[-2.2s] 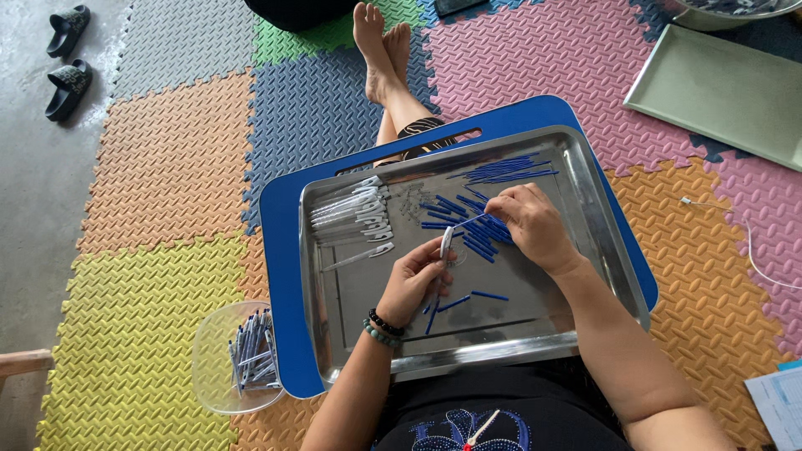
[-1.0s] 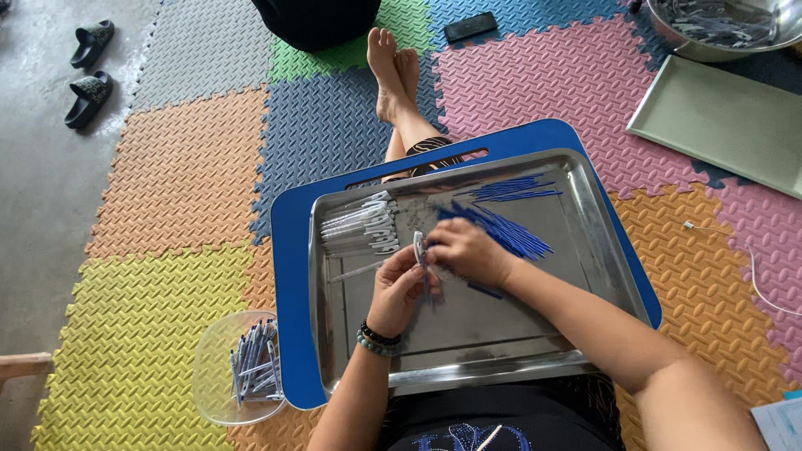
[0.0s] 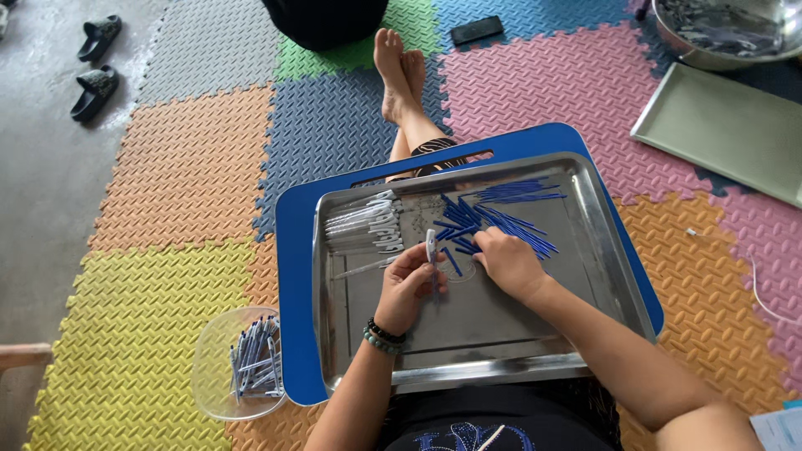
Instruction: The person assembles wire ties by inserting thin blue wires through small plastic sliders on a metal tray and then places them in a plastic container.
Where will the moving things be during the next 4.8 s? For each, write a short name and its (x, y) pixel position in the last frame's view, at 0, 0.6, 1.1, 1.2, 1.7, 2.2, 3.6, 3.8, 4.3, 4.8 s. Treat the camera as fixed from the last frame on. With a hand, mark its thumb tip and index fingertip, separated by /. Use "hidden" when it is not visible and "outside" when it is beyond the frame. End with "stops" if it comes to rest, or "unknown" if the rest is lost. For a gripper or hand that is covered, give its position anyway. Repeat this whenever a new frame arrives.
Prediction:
clear plastic barrel with white clip: (432, 254) (450, 269) (447, 266) (447, 267) (459, 273) (463, 279) (464, 278) (468, 283) (469, 279) (469, 276)
short blue plastic tube: hidden hidden hidden hidden (477, 237) (485, 241) (486, 250) (494, 247) (478, 241) (475, 251)
left hand: (432, 266)/(433, 243) (454, 286)/(446, 240) (452, 281)/(449, 244) (452, 282)/(449, 244) (459, 291)/(457, 244) (463, 294)/(464, 255) (461, 294)/(470, 264) (460, 302)/(474, 273) (469, 296)/(473, 264) (467, 292)/(471, 265)
right hand: (477, 256)/(482, 250) (476, 246)/(465, 222) (458, 268)/(460, 261) (459, 271)/(462, 264) (474, 248)/(475, 219) (483, 228)/(486, 215) (481, 253)/(474, 255) (480, 262)/(480, 247) (469, 254)/(469, 227) (476, 241)/(476, 243)

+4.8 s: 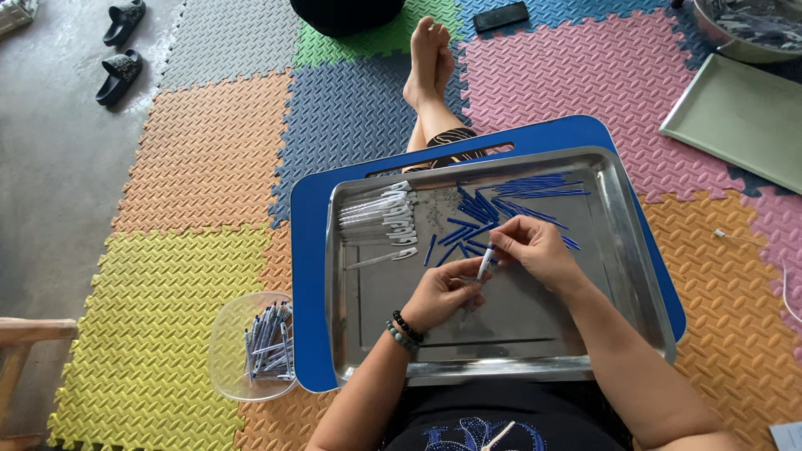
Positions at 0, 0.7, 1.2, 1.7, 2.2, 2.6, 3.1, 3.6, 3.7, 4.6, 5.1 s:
left hand: (481, 286)/(485, 259) (480, 286)/(486, 261) (481, 286)/(486, 263) (484, 287)/(489, 265) (486, 293)/(493, 272) (487, 292)/(493, 270) (481, 281)/(487, 259) (484, 288)/(490, 267) (486, 290)/(491, 269) (291, 270)/(284, 257) (396, 262)/(401, 255)
right hand: (491, 235)/(491, 236) (488, 240)/(487, 249) (488, 241)/(488, 251) (491, 240)/(494, 256) (488, 238)/(504, 259) (486, 238)/(505, 263) (493, 228)/(498, 249) (492, 237)/(503, 258) (492, 236)/(505, 262) (444, 223)/(447, 220) (460, 230)/(457, 217)

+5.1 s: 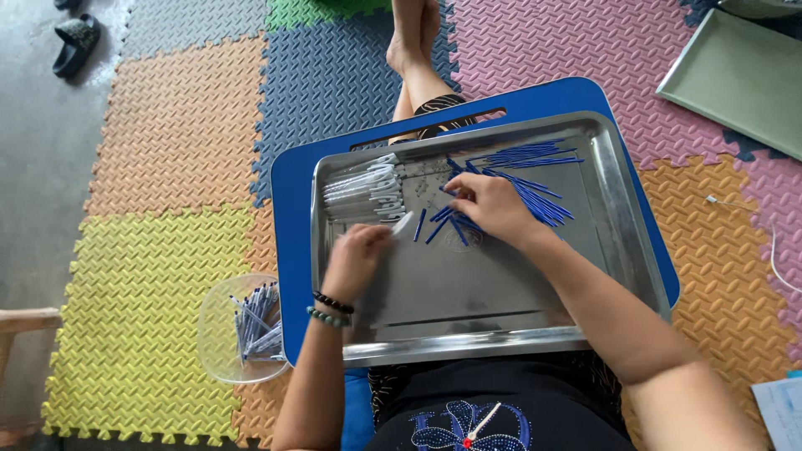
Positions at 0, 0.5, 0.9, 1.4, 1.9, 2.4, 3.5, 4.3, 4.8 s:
clear plastic barrel with white clip: (391, 234) (467, 228) (466, 234) (455, 228) (450, 226) (457, 232) (446, 228) (452, 232) (461, 239)
long thin blue wire: hidden hidden hidden hidden (507, 189) (488, 200) hidden hidden hidden
left hand: (385, 241)/(391, 233) (461, 245)/(467, 230) (460, 250)/(466, 237) (453, 242)/(456, 227) (449, 241)/(453, 223) (454, 251)/(459, 235) (444, 244)/(449, 228) (451, 248)/(454, 231) (457, 255)/(463, 241)
right hand: (452, 206)/(449, 192) (481, 195)/(484, 185) (474, 212)/(472, 209) (526, 195)/(530, 191) (511, 182)/(509, 181) (512, 186)/(510, 185) (498, 195)/(496, 189) (497, 198)/(489, 197) (496, 201)/(489, 199)

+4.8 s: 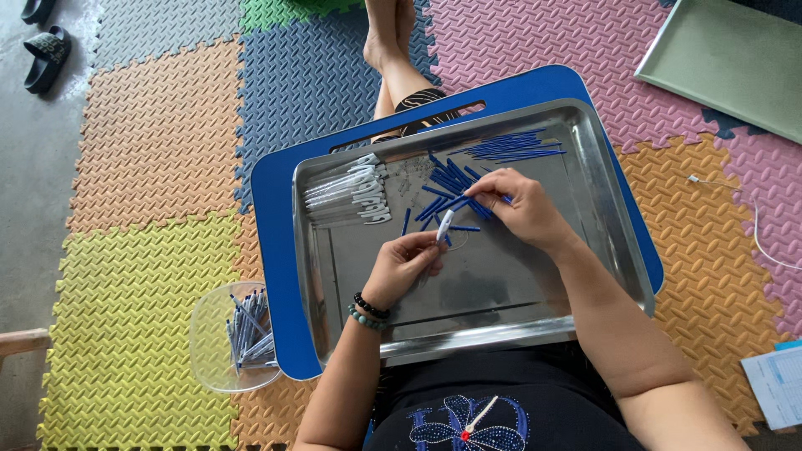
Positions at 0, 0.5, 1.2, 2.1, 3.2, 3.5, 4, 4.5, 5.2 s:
clear plastic barrel with white clip: hidden hidden hidden hidden (375, 226) (414, 207) (416, 219) (431, 224) (426, 219)
left hand: (439, 250)/(444, 235) (446, 257)/(452, 241) (446, 253)/(450, 239) (362, 234)/(359, 212) (370, 234)/(369, 227) (420, 215)/(418, 204) (427, 226)/(417, 211) (438, 234)/(434, 220) (431, 228)/(423, 214)
right hand: (473, 194)/(466, 192) (474, 197)/(471, 183) (463, 200)/(461, 202) (445, 202)/(443, 198) (443, 210)/(436, 194) (443, 214)/(439, 204) (428, 230)/(430, 226) (451, 197)/(448, 194) (437, 220)/(432, 203)

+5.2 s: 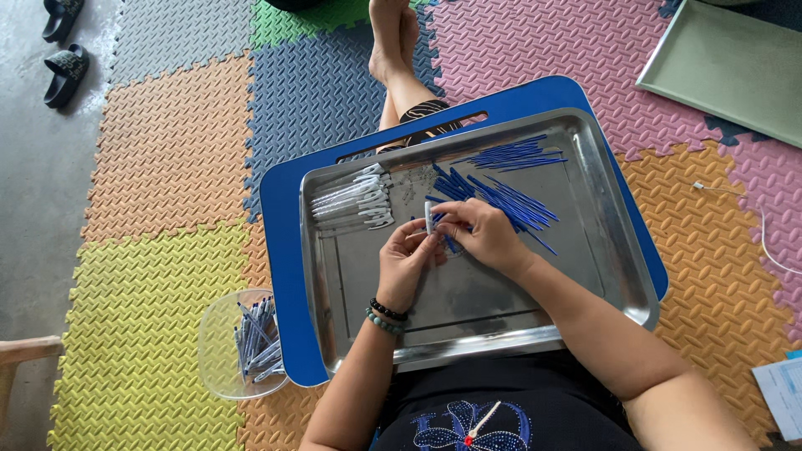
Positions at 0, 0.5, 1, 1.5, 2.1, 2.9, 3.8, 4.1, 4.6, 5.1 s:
clear plastic barrel with white clip: (430, 227) (422, 227) (422, 228) (440, 233) (445, 237) (446, 238) (433, 231) (443, 236) (451, 244) (447, 241)
long thin blue wire: hidden hidden hidden hidden hidden hidden (461, 206) (462, 208) (476, 193) hidden
left hand: (435, 235)/(427, 222) (432, 233)/(420, 222) (429, 234)/(417, 224) (444, 243)/(440, 230) (446, 248)/(445, 235) (448, 248)/(448, 235) (438, 240)/(436, 224) (446, 247)/(444, 231) (452, 256)/(453, 242) (449, 252)/(450, 235)
right hand: (440, 227)/(435, 210) (439, 231)/(431, 217) (434, 244)/(432, 234) (452, 203)/(456, 194) (455, 210)/(458, 201) (456, 217)/(456, 212) (481, 191)/(474, 190) (467, 204)/(468, 201) (460, 218)/(460, 211) (459, 220)/(444, 204)

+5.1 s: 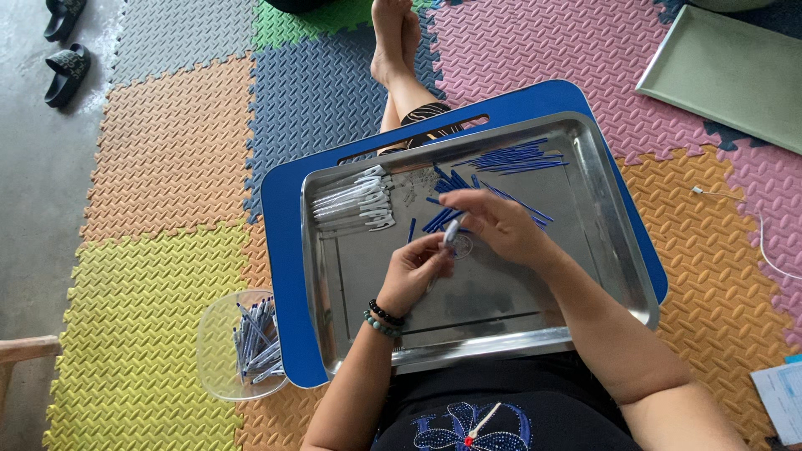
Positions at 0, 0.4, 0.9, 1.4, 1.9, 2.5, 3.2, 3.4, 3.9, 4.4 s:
clear plastic barrel with white clip: (447, 242) (427, 233) (440, 239) (449, 242) (452, 242) (450, 243) (450, 243) (448, 243) (234, 289) hidden
short blue plastic tube: (462, 233) (461, 233) (454, 213) (462, 205) (462, 215) (457, 219) hidden hidden hidden hidden
left hand: (449, 254)/(450, 236) (430, 240)/(429, 224) (443, 249)/(441, 230) (450, 255)/(450, 236) (453, 257)/(454, 237) (450, 255)/(450, 239) (451, 253)/(454, 241) (447, 252)/(450, 240) (240, 300)/(231, 293) (369, 223)/(366, 218)
right hand: (460, 221)/(444, 205) (464, 235)/(470, 227) (460, 219)/(452, 204) (460, 206)/(457, 180) (464, 199)/(462, 189) (457, 207)/(456, 209) (455, 214)/(452, 217) (452, 213)/(451, 218) (386, 343)/(386, 340) (405, 333)/(405, 332)

